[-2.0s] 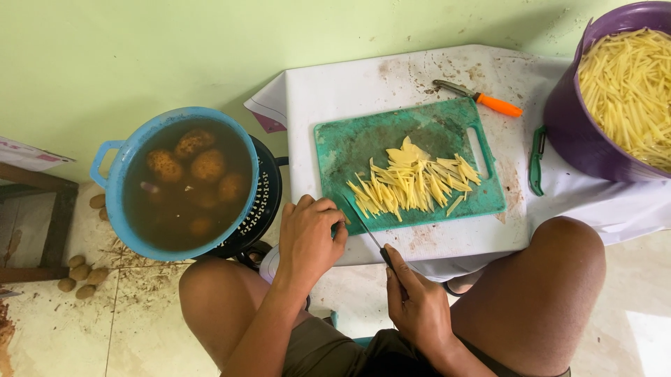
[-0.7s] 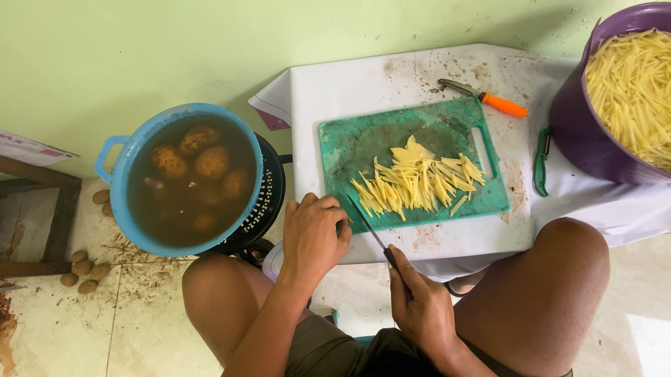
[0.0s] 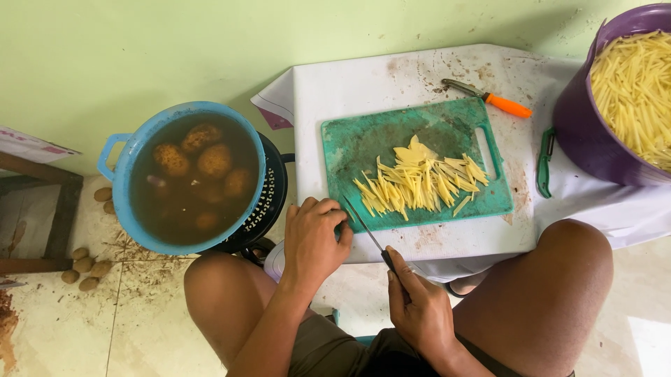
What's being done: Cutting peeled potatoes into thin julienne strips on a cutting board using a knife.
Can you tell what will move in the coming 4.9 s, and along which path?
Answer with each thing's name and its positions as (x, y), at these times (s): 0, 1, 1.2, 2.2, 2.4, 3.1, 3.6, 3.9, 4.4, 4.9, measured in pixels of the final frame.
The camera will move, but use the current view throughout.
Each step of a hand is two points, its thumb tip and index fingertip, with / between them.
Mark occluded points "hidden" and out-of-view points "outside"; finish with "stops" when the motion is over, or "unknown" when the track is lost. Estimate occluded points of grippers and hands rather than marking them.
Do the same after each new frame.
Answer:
black-handled kitchen knife: (380, 248) (432, 231) (434, 236) (505, 214) (500, 215) (449, 229) (416, 233) (406, 237) (396, 244) (397, 248)
peeled potato slice: hidden hidden hidden (436, 152) (433, 152) (402, 155) (369, 217) stops
left hand: (342, 225)/(343, 220) (429, 231)/(407, 196) (441, 226)/(416, 195) (422, 154)/(428, 152) (417, 153)/(431, 147) (386, 157)/(392, 153) (356, 214)/(363, 211) stops
right hand: (394, 279)/(391, 249) (441, 258)/(433, 234) (443, 262)/(434, 236) (502, 250)/(512, 223) (500, 251)/(507, 223) (460, 262)/(461, 233) (432, 264)/(430, 235) (423, 269)/(421, 242) (411, 277)/(409, 249) (411, 276)/(406, 246)

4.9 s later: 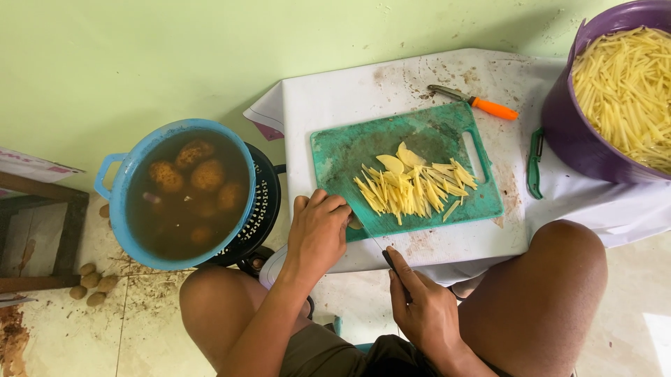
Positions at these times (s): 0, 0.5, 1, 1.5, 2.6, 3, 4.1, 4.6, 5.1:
right hand: (397, 278)/(391, 248) (396, 278)/(393, 248) (394, 274)/(391, 248) (386, 268)/(384, 240) (389, 273)/(387, 243) (401, 276)/(399, 247) (394, 280)/(392, 250) (398, 286)/(394, 256) (399, 281)/(396, 251)

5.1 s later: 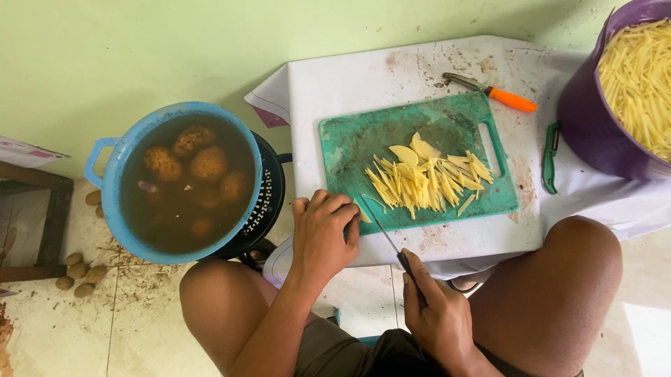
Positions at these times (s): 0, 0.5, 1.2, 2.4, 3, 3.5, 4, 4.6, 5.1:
black-handled kitchen knife: (396, 249) (385, 246) (392, 245) (384, 251) (396, 247) (383, 249) (382, 250) (405, 239) (392, 253)
left hand: (353, 217)/(356, 215) (350, 219)/(357, 212) (352, 219)/(356, 219) (348, 220)/(355, 216) (350, 219)/(354, 221) (345, 218)/(349, 216) (344, 218)/(349, 214) (355, 214)/(360, 202) (366, 208)/(362, 192)
right hand: (412, 282)/(409, 251) (401, 275)/(398, 245) (407, 278)/(405, 249) (401, 286)/(399, 254) (409, 280)/(408, 251) (401, 284)/(398, 253) (398, 284)/(396, 253) (425, 269)/(419, 242) (410, 281)/(405, 253)

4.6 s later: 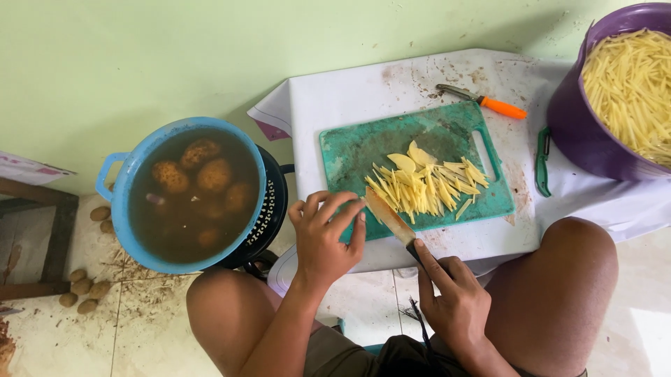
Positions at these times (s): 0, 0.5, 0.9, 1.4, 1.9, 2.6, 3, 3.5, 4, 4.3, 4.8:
black-handled kitchen knife: (407, 239) (395, 252) (445, 228) (483, 226) (471, 225) (413, 248) (407, 254) (402, 255) (399, 252) (401, 254) (405, 248)
peeled potato slice: (402, 162) (402, 162) (402, 162) (411, 162) (395, 162) (365, 215) (362, 223) stops
left hand: (358, 214)/(363, 202) (369, 208)/(365, 193) (378, 179)/(384, 167) (401, 161)/(421, 154) (397, 166)/(399, 166) (351, 227)/(367, 220) (357, 233)/(366, 229) (359, 229)/(365, 225) (356, 228)/(363, 222) stops
right hand: (427, 268)/(420, 241) (413, 279)/(407, 252) (454, 259)/(456, 232) (488, 260)/(491, 233) (479, 259)/(482, 233) (428, 276)/(424, 251) (425, 284)/(420, 259) (422, 284)/(414, 256) (417, 282)/(410, 252) (417, 283)/(412, 255) (421, 279)/(420, 253)

